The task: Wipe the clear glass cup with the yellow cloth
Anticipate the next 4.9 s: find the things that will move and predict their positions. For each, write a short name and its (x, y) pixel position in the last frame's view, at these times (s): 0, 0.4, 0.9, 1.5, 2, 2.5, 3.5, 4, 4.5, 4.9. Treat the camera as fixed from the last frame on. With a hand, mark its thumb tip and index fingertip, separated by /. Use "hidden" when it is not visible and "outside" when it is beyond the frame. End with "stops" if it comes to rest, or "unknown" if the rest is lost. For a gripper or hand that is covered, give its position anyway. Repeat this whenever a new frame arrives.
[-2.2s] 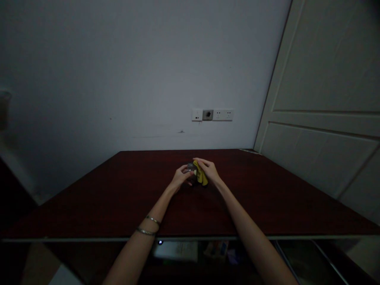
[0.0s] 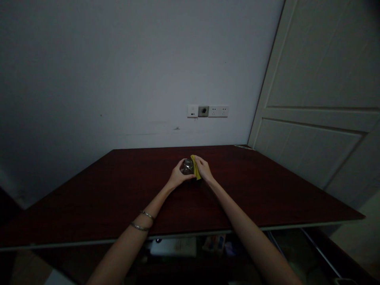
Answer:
right hand: (195, 157)/(192, 157) (192, 161)/(191, 158) (190, 163)/(189, 160) (189, 165)/(188, 161) (190, 163)/(190, 161) (191, 162)/(189, 161) (185, 170)/(182, 168) (191, 162)/(189, 160) stops

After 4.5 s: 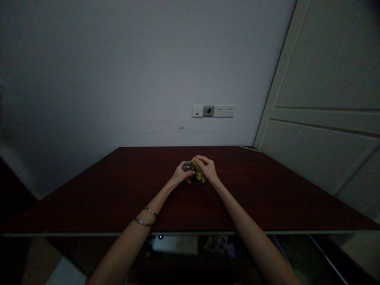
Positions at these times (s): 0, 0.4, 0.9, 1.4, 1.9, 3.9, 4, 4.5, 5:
yellow cloth: (199, 172) (199, 171) (198, 167) (199, 165) (198, 167) (192, 169) (196, 165) (193, 166) (193, 167)
left hand: (195, 172)/(190, 164) (194, 171)/(189, 163) (191, 166)/(191, 166) (187, 164)/(193, 169) (195, 176)/(193, 163) stops
right hand: (196, 160)/(194, 159) (195, 161)/(194, 159) (191, 171)/(191, 156) (189, 171)/(194, 154) (189, 167)/(193, 157) (188, 170)/(185, 167) (191, 164)/(189, 161) (190, 166)/(187, 163) (190, 168)/(187, 165)

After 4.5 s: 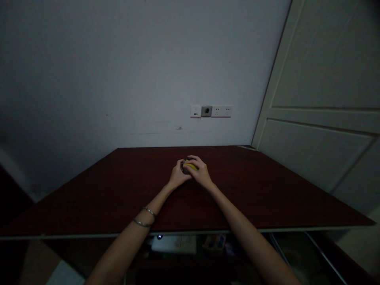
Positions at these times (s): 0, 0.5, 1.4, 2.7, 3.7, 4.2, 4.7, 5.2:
yellow cloth: (191, 166) (191, 167) (198, 171) (196, 169) (197, 166) (197, 164) (193, 165) (189, 168)
right hand: (188, 166)/(185, 164) (188, 168)/(185, 165) (193, 161)/(192, 159) (189, 167)/(191, 156) unknown

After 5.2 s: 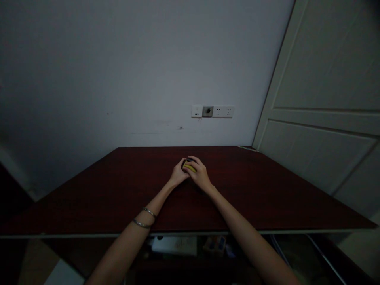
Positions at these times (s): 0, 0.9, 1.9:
yellow cloth: (190, 168) (201, 170) (196, 167)
right hand: (187, 168)/(185, 165) (195, 159)/(194, 158) (190, 167)/(189, 165)

